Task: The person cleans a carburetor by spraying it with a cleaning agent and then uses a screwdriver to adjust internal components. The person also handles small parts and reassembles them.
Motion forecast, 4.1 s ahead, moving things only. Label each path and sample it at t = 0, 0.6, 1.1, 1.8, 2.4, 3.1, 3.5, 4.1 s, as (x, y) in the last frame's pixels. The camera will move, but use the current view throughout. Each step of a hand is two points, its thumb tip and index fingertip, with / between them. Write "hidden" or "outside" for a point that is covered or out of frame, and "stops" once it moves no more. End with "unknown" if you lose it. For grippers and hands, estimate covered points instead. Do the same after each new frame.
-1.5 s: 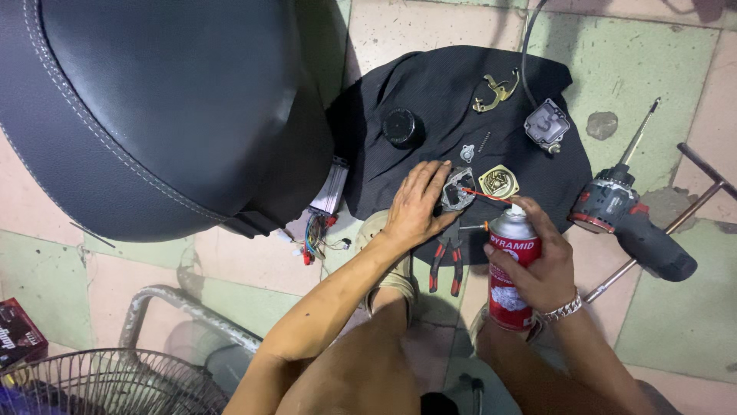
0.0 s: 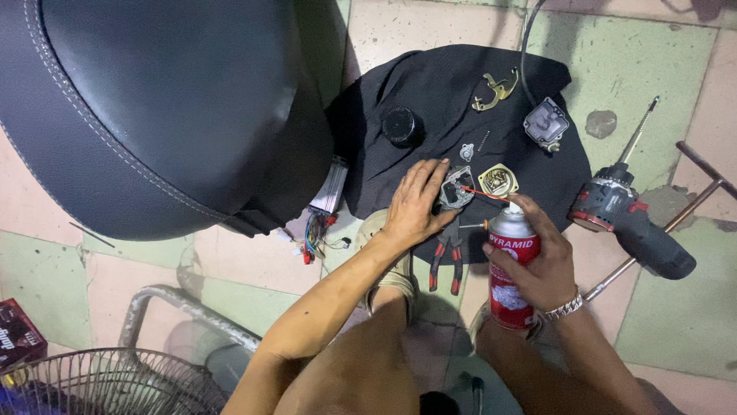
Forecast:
red carburetor cleaner spray can: (512, 270) (523, 281) stops
right hand: (485, 251)/(514, 196) (497, 265)/(527, 208) stops

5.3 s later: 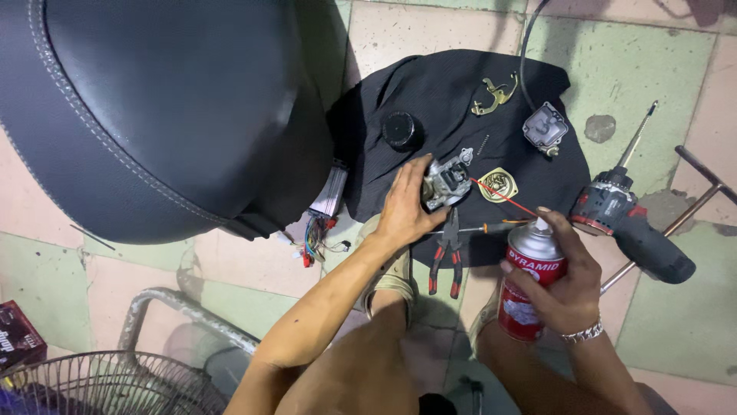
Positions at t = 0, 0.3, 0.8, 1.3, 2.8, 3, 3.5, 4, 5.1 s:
red carburetor cleaner spray can: (529, 282) (527, 282) (512, 279) (509, 277) (511, 264) (511, 265) (509, 264) (526, 272) (510, 267)
left hand: (446, 208)/(429, 153) (447, 202)/(424, 144) (450, 202)/(431, 151) (453, 206)/(437, 154) (451, 206)/(443, 148) (451, 207)/(443, 148) (450, 207)/(447, 152) (447, 199)/(443, 150) (444, 203)/(438, 153)
right hand: (507, 268)/(547, 211) (504, 269)/(546, 211) (482, 267)/(509, 211) (478, 263)/(503, 209) (489, 247)/(516, 193) (488, 248)/(515, 195) (487, 247)/(514, 196) (507, 255)/(548, 202) (483, 253)/(511, 201)

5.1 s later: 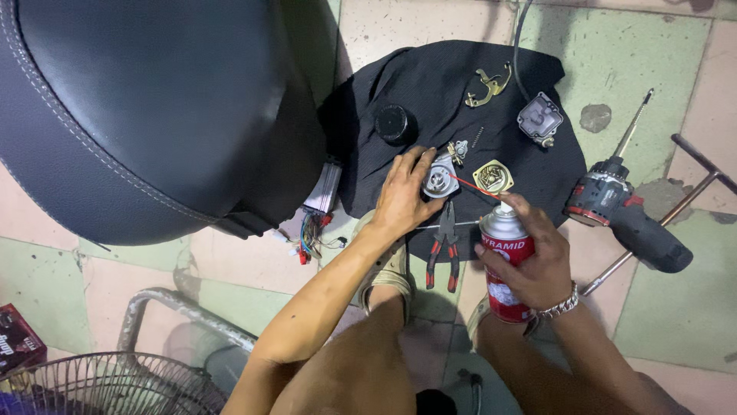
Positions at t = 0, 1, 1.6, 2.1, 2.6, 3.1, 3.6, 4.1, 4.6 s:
red carburetor cleaner spray can: (507, 263) (502, 258) (503, 259) (504, 258) (504, 259) (509, 258) (512, 258) (517, 253) (517, 251)
right hand: (480, 249)/(507, 196) (476, 244)/(502, 189) (475, 244)/(501, 188) (476, 242)/(500, 188) (475, 244)/(497, 189) (477, 242)/(495, 187) (482, 239)/(512, 183) (491, 230)/(520, 177) (491, 230)/(517, 176)

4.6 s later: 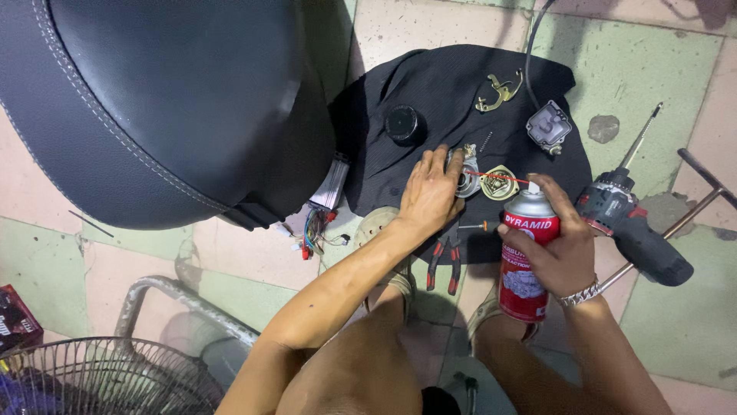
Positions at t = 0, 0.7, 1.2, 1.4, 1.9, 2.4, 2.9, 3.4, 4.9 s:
red carburetor cleaner spray can: (526, 254) (526, 253) (528, 255) (531, 272) (518, 273) (518, 276) (520, 276) (522, 276) (511, 274)
right hand: (501, 231)/(530, 179) (499, 230)/(530, 180) (501, 234)/(531, 181) (501, 254)/(532, 196) (486, 256)/(511, 203) (485, 259)/(508, 204) (487, 260)/(510, 205) (490, 259)/(518, 201) (475, 264)/(499, 206)

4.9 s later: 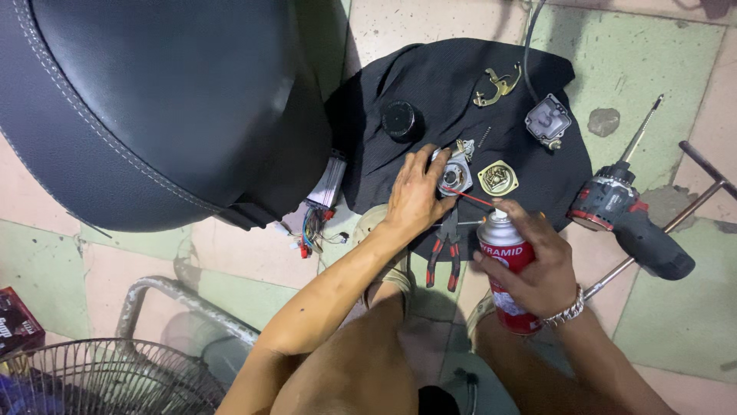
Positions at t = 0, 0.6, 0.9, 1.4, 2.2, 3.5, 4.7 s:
red carburetor cleaner spray can: (510, 272) (514, 261) (515, 269) (516, 260) (515, 273) (531, 273) (539, 278)
left hand: (450, 202)/(447, 149) (450, 199)/(448, 150) (450, 201)/(448, 150) (450, 199)/(448, 150) (451, 196)/(446, 149) (448, 191)/(419, 144) (447, 189)/(425, 151)
right hand: (474, 261)/(498, 203) (484, 243)/(511, 190) (481, 252)/(503, 199) (484, 245)/(518, 187) (480, 259)/(506, 202) (504, 257)/(543, 200) (510, 265)/(547, 207)

